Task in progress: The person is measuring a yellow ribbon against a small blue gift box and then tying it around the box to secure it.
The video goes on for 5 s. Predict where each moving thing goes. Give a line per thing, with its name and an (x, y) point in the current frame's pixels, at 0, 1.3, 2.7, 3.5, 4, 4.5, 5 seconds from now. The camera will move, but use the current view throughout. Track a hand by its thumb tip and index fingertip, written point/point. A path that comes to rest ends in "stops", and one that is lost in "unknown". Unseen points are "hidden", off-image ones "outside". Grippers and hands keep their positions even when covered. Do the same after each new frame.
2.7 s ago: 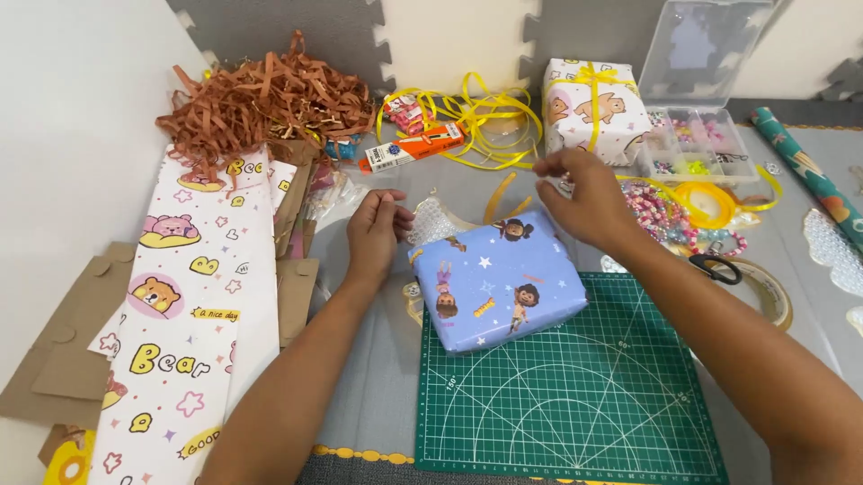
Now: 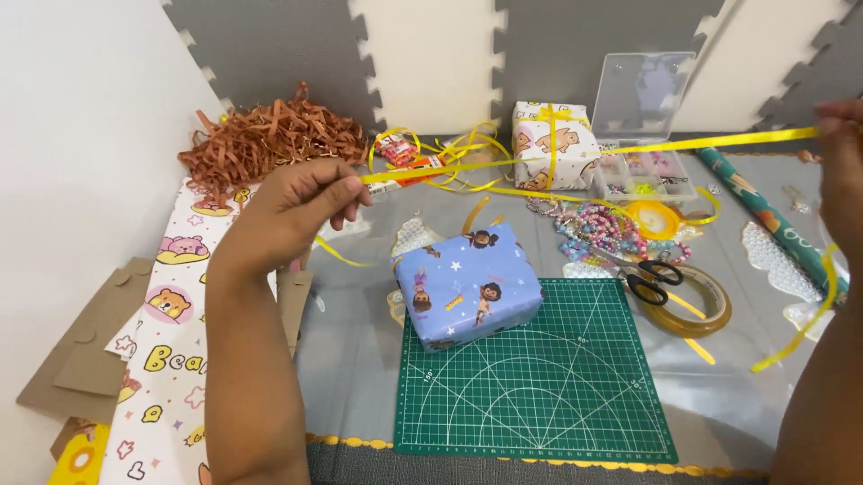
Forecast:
cut length of yellow ribbon: (593, 151) (508, 246) (538, 335) (518, 335) (510, 342) (523, 347) (522, 346)
left hand: (359, 184)/(364, 208) (399, 229)/(398, 242) (375, 353)/(380, 354) (366, 373)/(369, 356) (360, 372)/(371, 359) (359, 364)/(365, 366) (346, 377)/(381, 363)
right hand: (834, 114)/(819, 110) (534, 260)/(544, 257) (610, 352)/(610, 347) (542, 342)/(510, 221) (558, 354)/(574, 326) (577, 348)/(581, 345) (589, 340)/(568, 345)

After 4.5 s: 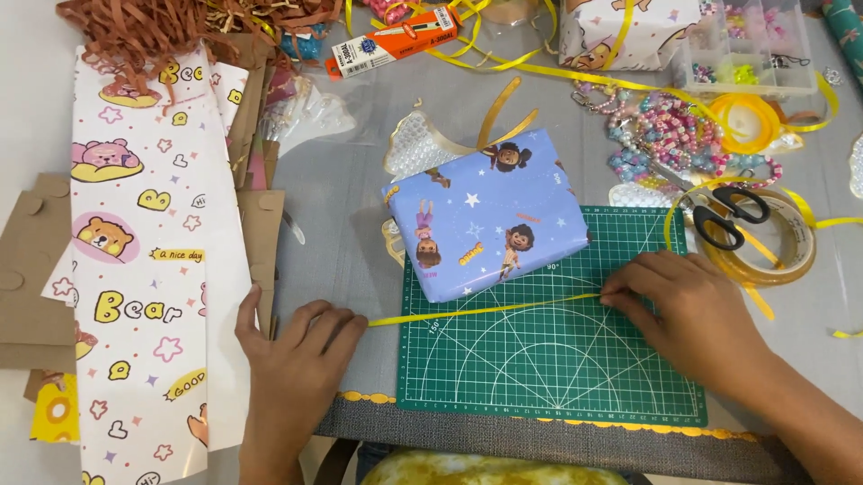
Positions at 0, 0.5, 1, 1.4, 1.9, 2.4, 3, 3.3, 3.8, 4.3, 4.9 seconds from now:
small blue wrapped gift box: (485, 217) (485, 217) (485, 217) (485, 217) (485, 217) (484, 215) (543, 301) (515, 284) (493, 279) stops
cut length of yellow ribbon: (546, 302) (545, 300) (544, 289) (545, 291) (549, 284) (566, 289) (363, 298) (324, 287) (324, 268) (487, 166) (631, 260)
left hand: (350, 320)/(358, 323) (336, 336)/(376, 317) (337, 332)/(382, 315) (337, 328)/(377, 312) (342, 328)/(373, 311) (347, 321)/(356, 306) (261, 302)/(259, 302) (198, 295)/(196, 284) (260, 225)/(275, 198) (509, 213)/(481, 100) (496, 206)/(507, 202)
right hand: (608, 296)/(613, 292) (624, 288)/(597, 292) (593, 318)/(598, 289) (605, 298)/(597, 286) (597, 300)/(615, 223) (550, 276)/(526, 123) (585, 387)/(618, 256) (552, 367)/(576, 246) (591, 360)/(610, 290) (620, 310)/(618, 308) (627, 264)/(652, 263)

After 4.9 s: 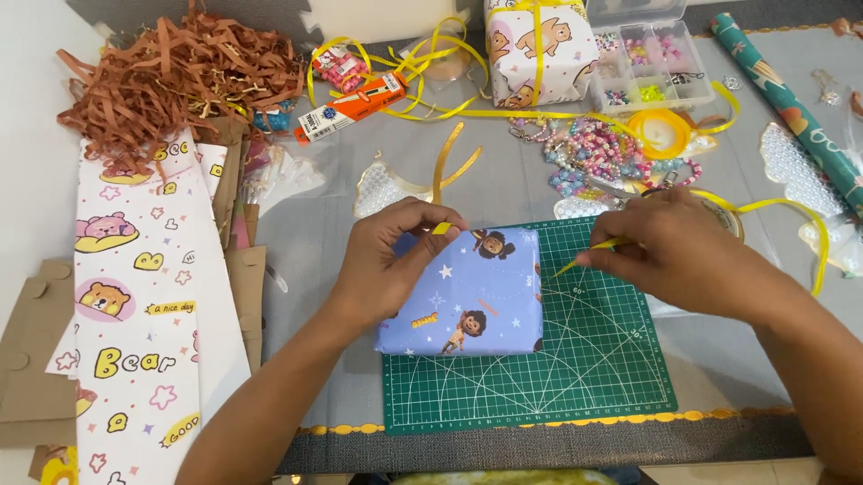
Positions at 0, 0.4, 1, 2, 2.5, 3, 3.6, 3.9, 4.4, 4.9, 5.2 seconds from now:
cut length of yellow ribbon: (580, 261) (518, 275) (499, 255) (473, 233) (458, 230) (448, 244) (440, 271) (447, 275) (442, 272) (435, 273) (431, 276)
left hand: (453, 230)/(462, 227) (447, 230)/(447, 205) (475, 251)/(480, 246) (461, 232)/(458, 219) (441, 214)/(448, 207) (425, 230)/(438, 200) (413, 444)/(442, 361) outside/(524, 463) (464, 456)/(464, 396) (448, 415)/(470, 415) (429, 413)/(423, 416)
right hand: (582, 267)/(606, 263) (492, 245)/(492, 255) (461, 208)/(480, 222) (476, 259)/(479, 228) (458, 208)/(458, 206) (454, 213)/(452, 210) (446, 224)/(459, 222) (420, 226)/(435, 224) (407, 226)/(426, 225) (408, 222)/(427, 221) (405, 223)/(422, 219)

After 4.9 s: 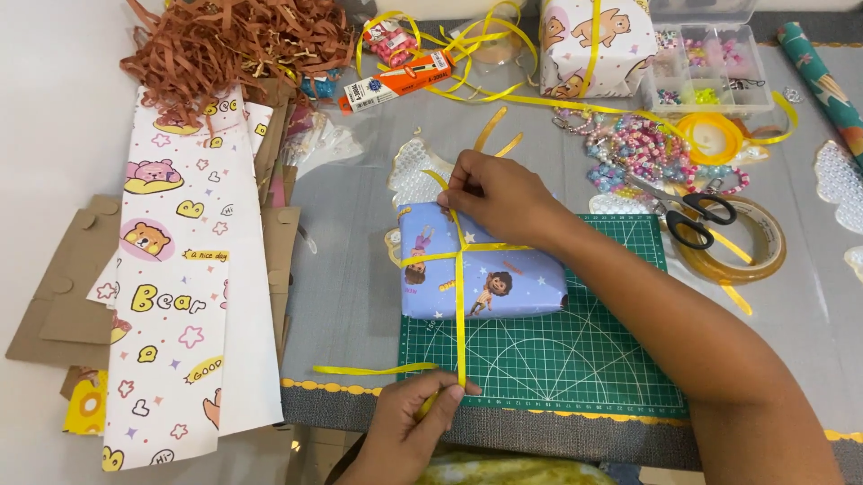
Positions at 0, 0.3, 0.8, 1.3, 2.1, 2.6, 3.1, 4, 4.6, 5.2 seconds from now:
small blue wrapped gift box: (483, 264) (483, 264) (483, 264) (483, 264) (483, 264) (483, 264) (483, 264) (500, 269) (487, 273) (487, 273)
cut length of yellow ribbon: (461, 251) (457, 252) (452, 252) (446, 270) (445, 266) (446, 265) (457, 267) (475, 264) (466, 271) (453, 272)
left hand: (458, 389)/(479, 393) (440, 384)/(434, 385) (452, 380)/(446, 377) (474, 408)/(469, 401) (466, 390)/(457, 390) (459, 387)/(449, 402) (491, 395)/(481, 402) (457, 351)/(447, 343) (394, 236)/(392, 232) (420, 163)/(428, 160)
right hand: (441, 197)/(459, 199) (438, 198)/(454, 197) (402, 211)/(417, 208) (421, 198)/(429, 197) (429, 192)/(440, 195) (431, 190)/(443, 193) (435, 190)/(447, 190) (439, 186)/(454, 194) (437, 191)/(434, 199) (426, 198)/(426, 196)

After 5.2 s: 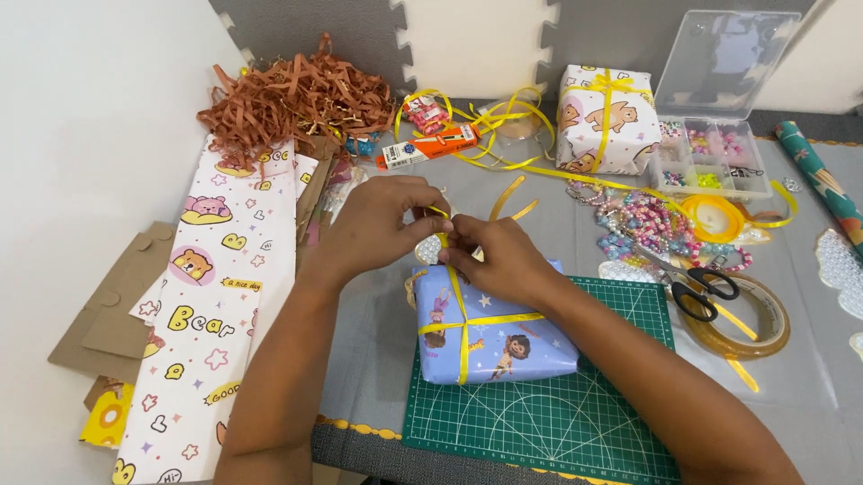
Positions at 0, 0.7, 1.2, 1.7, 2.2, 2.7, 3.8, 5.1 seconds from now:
small blue wrapped gift box: (494, 325) (495, 326) (515, 340) (508, 363) (509, 366) (493, 356) stops
cut length of yellow ribbon: (465, 322) (459, 318) (477, 314) (478, 318) (488, 324) (486, 301) (481, 327) (484, 295)
left hand: (443, 221)/(451, 219) (466, 311)/(415, 279) (465, 366)/(449, 290) (486, 318)/(478, 289) (486, 298)/(483, 299) (482, 296)/(481, 282) (485, 296)/(453, 259) (479, 289)/(480, 285)
right hand: (446, 252)/(446, 250) (440, 256)/(453, 258) (478, 247)/(491, 246) (508, 261)/(521, 266) (505, 268)/(520, 273) (515, 263)/(508, 243) (492, 286)/(478, 290) (503, 296)/(494, 293)

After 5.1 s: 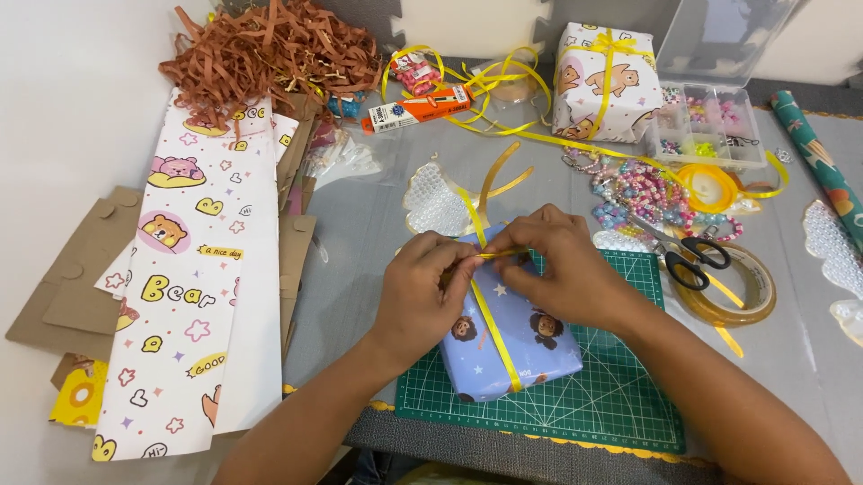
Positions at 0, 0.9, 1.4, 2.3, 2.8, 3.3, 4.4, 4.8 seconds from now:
cut length of yellow ribbon: (481, 264) (480, 265) (480, 262) (466, 269) (472, 273) (464, 269) stops
left hand: (476, 258)/(477, 254) (470, 251)/(475, 256) (471, 251)/(475, 257) (462, 248)/(469, 249) (464, 263)/(469, 263) (457, 274)/(465, 262) (447, 255)/(464, 254) (447, 252)/(459, 262)
right hand: (501, 266)/(491, 262) (483, 268)/(498, 264) (517, 266)/(509, 272) (501, 293)/(492, 294) (526, 285)/(507, 282) (497, 272)/(493, 269) (487, 275)/(479, 277) (491, 275)/(485, 277)

